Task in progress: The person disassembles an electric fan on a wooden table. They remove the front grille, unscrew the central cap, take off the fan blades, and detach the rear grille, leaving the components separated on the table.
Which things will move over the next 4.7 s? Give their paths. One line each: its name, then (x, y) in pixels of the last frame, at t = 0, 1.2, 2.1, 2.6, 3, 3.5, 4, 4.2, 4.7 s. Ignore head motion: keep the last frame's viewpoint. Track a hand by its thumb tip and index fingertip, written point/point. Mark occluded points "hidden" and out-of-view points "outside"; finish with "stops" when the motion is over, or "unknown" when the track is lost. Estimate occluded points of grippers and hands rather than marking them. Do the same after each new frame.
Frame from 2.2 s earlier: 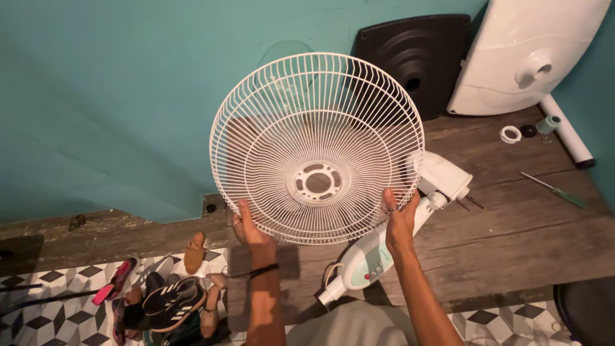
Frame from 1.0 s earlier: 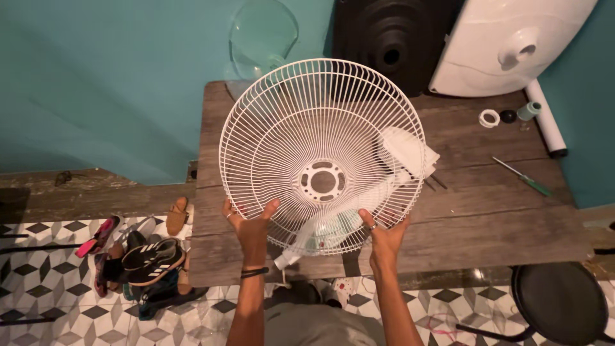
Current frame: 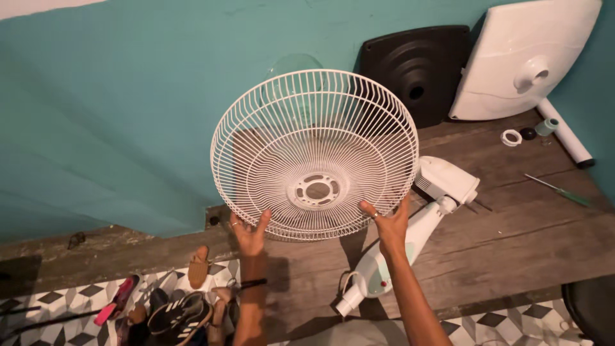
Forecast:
white wire fan grille: (315, 160) (307, 90) (304, 90) (304, 95) (305, 99) (300, 110) stops
left hand: (267, 214)/(239, 202) (276, 150)/(246, 143) (275, 144)/(255, 139) (278, 150)/(248, 149) (279, 160)/(253, 155) (294, 180)/(267, 177) (314, 232)/(292, 220) (321, 243)/(294, 225) (333, 267)/(308, 245)
right hand: (360, 205)/(396, 178) (346, 129)/(370, 107) (341, 128)/(363, 114) (339, 138)/(373, 124) (341, 155)/(368, 137) (337, 172)/(368, 158) (341, 210)/(360, 196) (337, 225)/(356, 211) (346, 244)/(362, 226)

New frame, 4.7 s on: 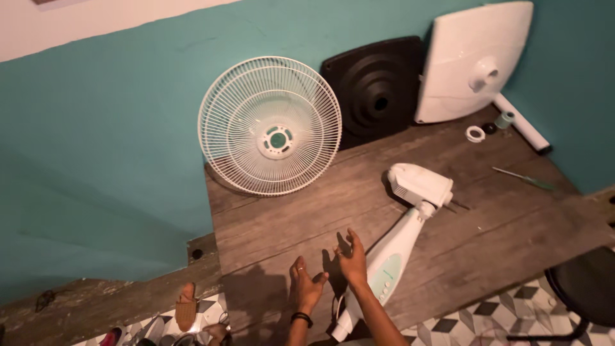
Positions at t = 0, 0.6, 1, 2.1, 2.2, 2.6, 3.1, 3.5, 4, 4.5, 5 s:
white fan motor and control column: (407, 229) (396, 240) (391, 240) (381, 239) (380, 240) (376, 241) (377, 239) (366, 239) (370, 235) (395, 240) (403, 235)
left hand: (327, 272)/(300, 254) (379, 291)/(367, 265) (399, 276)/(378, 242) (396, 272)/(384, 228) (393, 273)/(383, 228) (385, 273)/(382, 231) (420, 248)/(399, 218) (448, 218)/(420, 188) (441, 197)/(416, 178) (456, 189)/(447, 189) (486, 197)/(473, 170)
right hand: (336, 247)/(350, 228) (392, 266)/(398, 249) (394, 263)/(396, 245) (409, 261)/(405, 255) (407, 260)/(404, 252) (411, 268)/(408, 259) (428, 253)/(426, 244) (451, 207)/(447, 206) (462, 194)/(466, 205) (495, 180)/(503, 188) (491, 171)/(504, 180)

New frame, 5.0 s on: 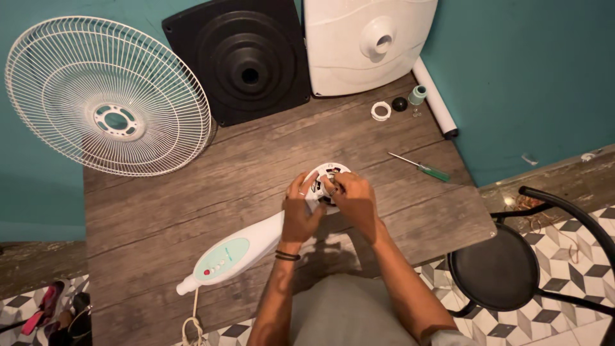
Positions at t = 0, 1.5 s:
green-handled screwdriver: (420, 166) (371, 163)
left hand: (325, 205)/(314, 174) (340, 204)/(312, 170)
right hand: (323, 180)/(339, 190) (388, 172)/(402, 162)

